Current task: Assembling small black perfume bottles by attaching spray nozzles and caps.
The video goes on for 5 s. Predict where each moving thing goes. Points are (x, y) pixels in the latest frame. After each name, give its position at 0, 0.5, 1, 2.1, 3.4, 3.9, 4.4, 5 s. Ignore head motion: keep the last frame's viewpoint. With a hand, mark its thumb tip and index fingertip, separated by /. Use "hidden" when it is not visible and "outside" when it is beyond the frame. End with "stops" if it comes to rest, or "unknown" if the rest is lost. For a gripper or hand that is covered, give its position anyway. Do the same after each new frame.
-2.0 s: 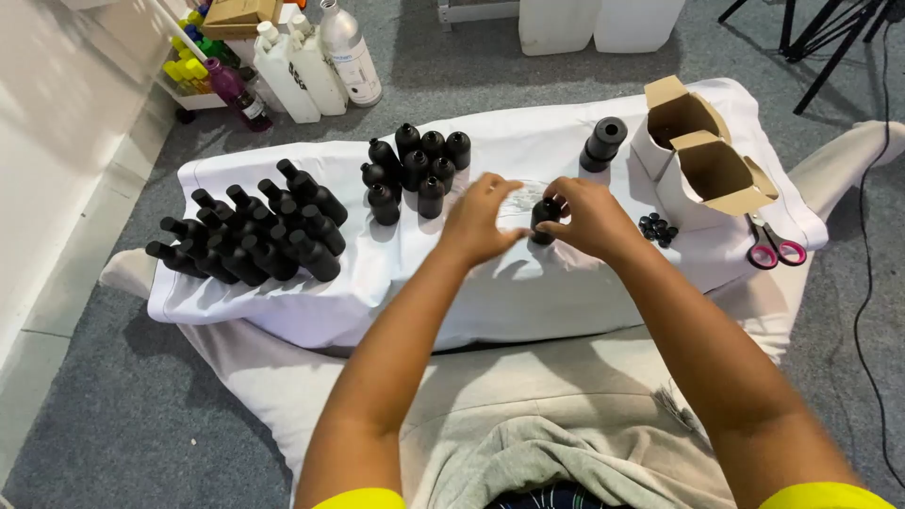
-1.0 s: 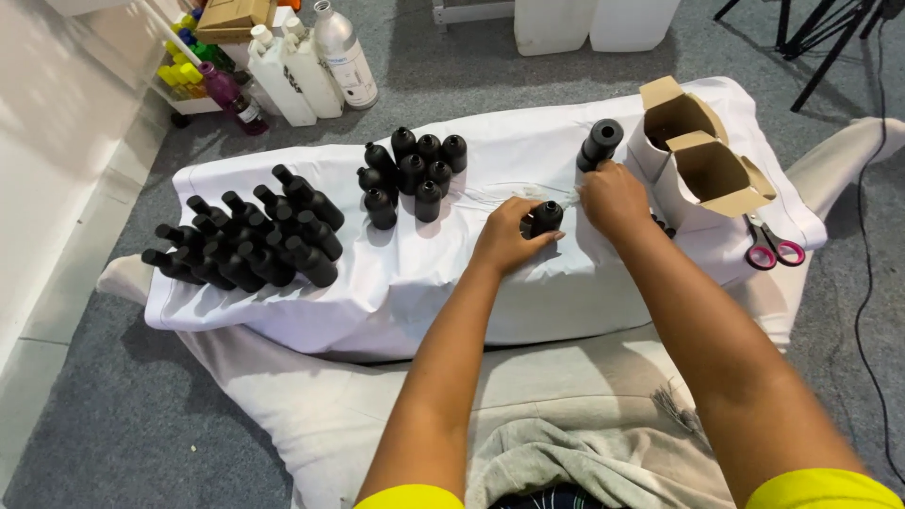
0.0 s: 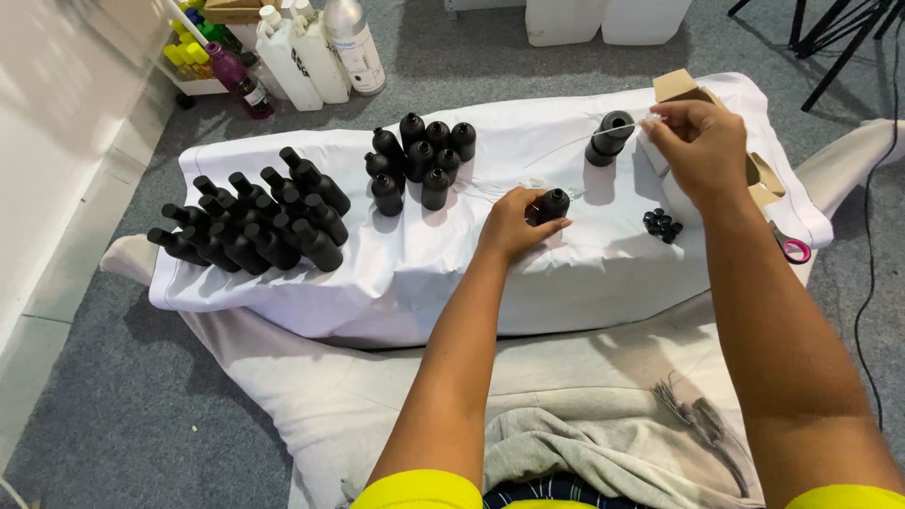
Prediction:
white spray pump with dip tube: (648, 123) (667, 113) (651, 125) (576, 145) (571, 147) (566, 152) (565, 157) (557, 171)
left hand: (567, 224)/(554, 200) (568, 224)/(553, 199) (568, 224)/(552, 200) (568, 223)/(548, 196) (563, 217)/(557, 174) stops
right hand: (645, 122)/(652, 113) (667, 116)/(671, 105) (649, 123)/(653, 105) (581, 143)/(574, 131) (574, 143)/(564, 135) (570, 150)/(559, 140) (571, 159)/(559, 144) (563, 171)/(552, 159)

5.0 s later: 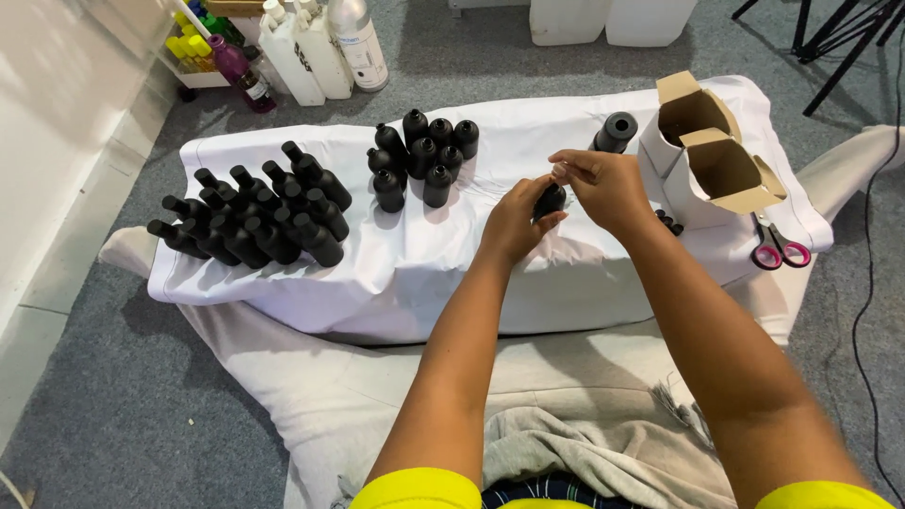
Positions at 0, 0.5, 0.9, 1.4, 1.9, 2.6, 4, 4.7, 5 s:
right hand: (566, 171)/(556, 159) (557, 170)/(554, 162) (558, 176)/(556, 167) (558, 178)/(558, 168) (558, 181)/(557, 172) (557, 184)/(554, 177) (554, 189)/(555, 178) (565, 198)/(563, 182) (599, 151)/(601, 151)

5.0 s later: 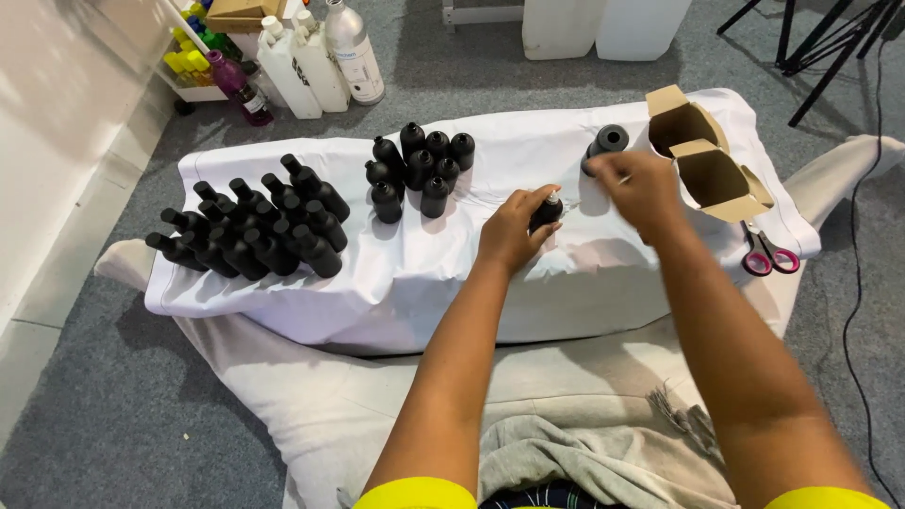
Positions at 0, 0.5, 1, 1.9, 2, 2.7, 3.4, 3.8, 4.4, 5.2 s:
small glossy black nozzle collar: hidden hidden hidden (662, 99) (647, 107) (558, 190) stops
right hand: (593, 163)/(595, 163) (658, 142)/(658, 140) (653, 159)/(652, 143) (660, 111)/(662, 102) (648, 120)/(644, 113) (566, 199)/(560, 186) (561, 196)/(553, 185) (560, 197)/(552, 186) (560, 199)/(554, 189) (556, 203)/(555, 188)

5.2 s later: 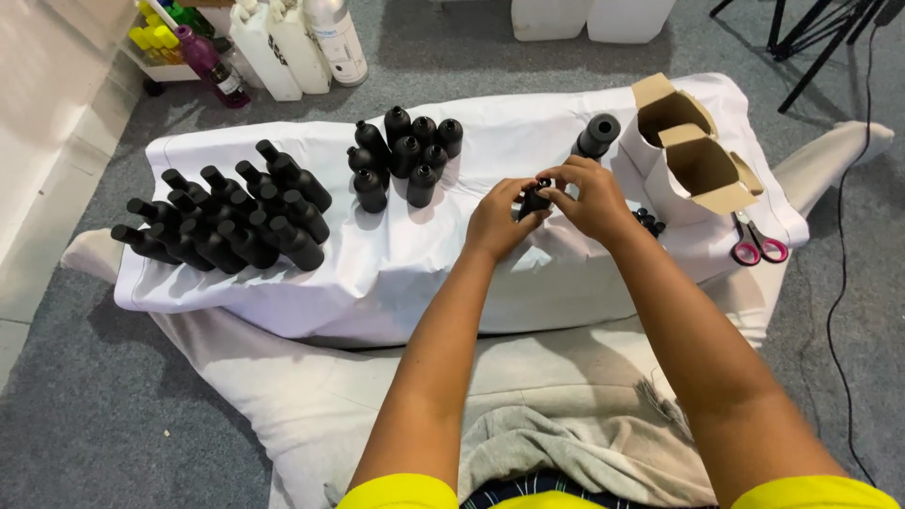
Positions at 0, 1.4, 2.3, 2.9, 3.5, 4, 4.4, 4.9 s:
small black perfume bottle: (533, 204) (535, 203) (532, 206) (529, 205) (548, 176) (549, 191) (545, 193) (554, 196)
black cylindrical pressing tool: (594, 139) (587, 138) (557, 152) (545, 161) (583, 112) (560, 131) (554, 134) (567, 138)
small glossy black nozzle collar: (543, 185) (542, 183) hidden hidden (561, 152) hidden hidden hidden
left hand: (540, 215)/(535, 184) (543, 191)/(534, 186) (539, 196)/(530, 191) (539, 207)/(529, 189) (563, 180)/(551, 179) (570, 200)/(562, 195) (566, 201)/(559, 194) (570, 207)/(564, 192)
right hand: (544, 192)/(543, 178) (592, 149)/(578, 119) (551, 106)/(566, 106) (536, 120)/(550, 123) (575, 74)/(591, 76) (544, 112)/(553, 106) (544, 118)/(551, 105) (557, 123)/(563, 113)

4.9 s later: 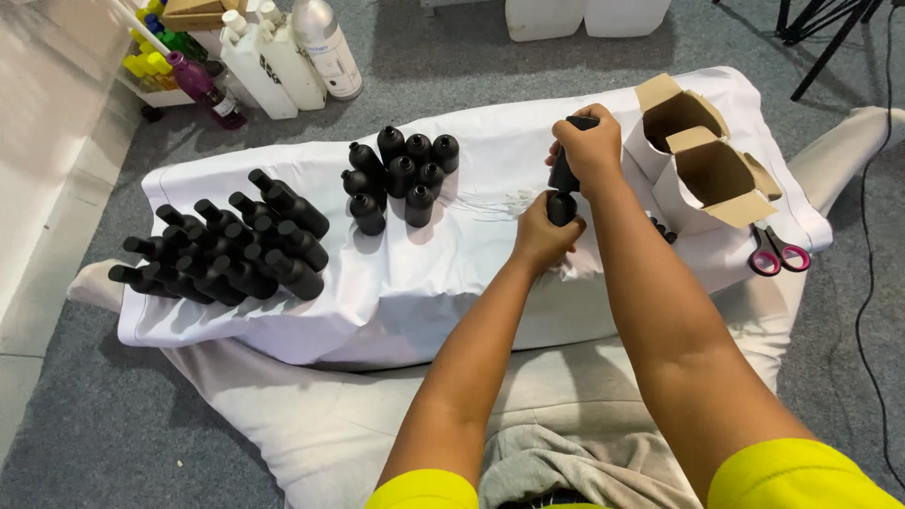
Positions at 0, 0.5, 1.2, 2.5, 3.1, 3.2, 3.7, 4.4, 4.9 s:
black cylindrical pressing tool: (571, 154) (576, 157) (577, 158) (578, 161) (624, 100) (626, 102) (593, 131) (569, 157) (565, 153)
left hand: (577, 224)/(571, 207) (583, 224)/(575, 209) (584, 221)/(574, 218) (584, 225)/(576, 213) (587, 207)/(577, 194) (575, 198)/(579, 189) (574, 202)/(577, 186) (575, 209)/(570, 210) (567, 209)/(566, 207)
right hand: (560, 137)/(566, 125) (566, 135)/(574, 125) (565, 132)/(576, 124) (570, 135)/(583, 129) (644, 48)/(646, 53) (641, 50)/(640, 57) (590, 84)/(597, 93) (556, 120)/(562, 119) (547, 120)/(558, 118)

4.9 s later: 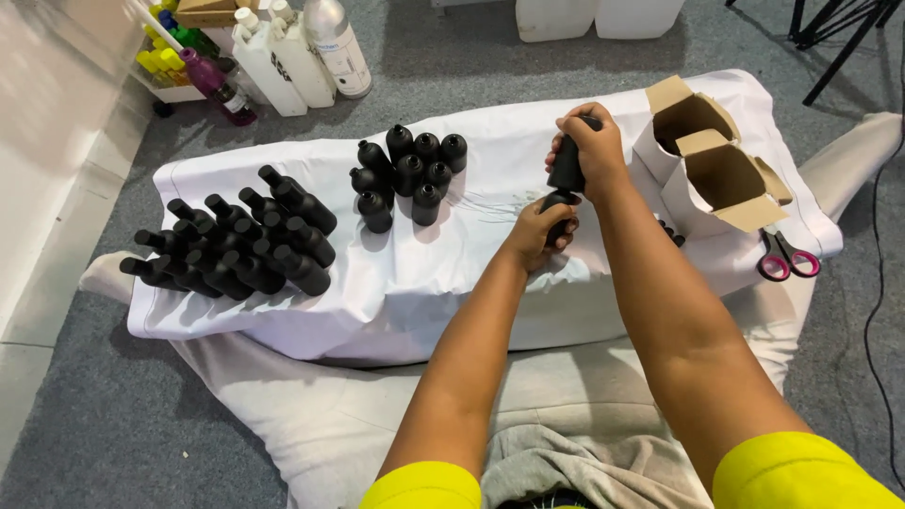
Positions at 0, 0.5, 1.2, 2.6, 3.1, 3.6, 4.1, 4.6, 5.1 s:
small black perfume bottle: (556, 216) (560, 215) (566, 213) (560, 215) (559, 211) (561, 210) (566, 213) (576, 205) (567, 223)
black cylindrical pressing tool: (573, 154) (581, 157) (592, 159) (582, 153) (581, 157) (582, 157) (589, 158) (617, 123) (595, 167)
small glossy black nozzle collar: hidden hidden hidden hidden hidden hidden hidden (585, 183) (574, 207)
left hand: (574, 209)/(572, 208) (583, 215)/(578, 216) (586, 223)/(584, 212) (581, 214)/(581, 207) (582, 216)/(575, 212) (583, 220)/(577, 216) (588, 225)/(584, 220) (597, 216)/(585, 194) (589, 235)/(571, 202)
right hand: (555, 121)/(567, 119) (567, 124)/(576, 120) (584, 123)/(595, 122) (570, 114)/(583, 118) (571, 118)/(582, 114) (570, 120)/(582, 115) (580, 120)/(594, 117) (603, 120)/(621, 84) (589, 176)/(595, 137)

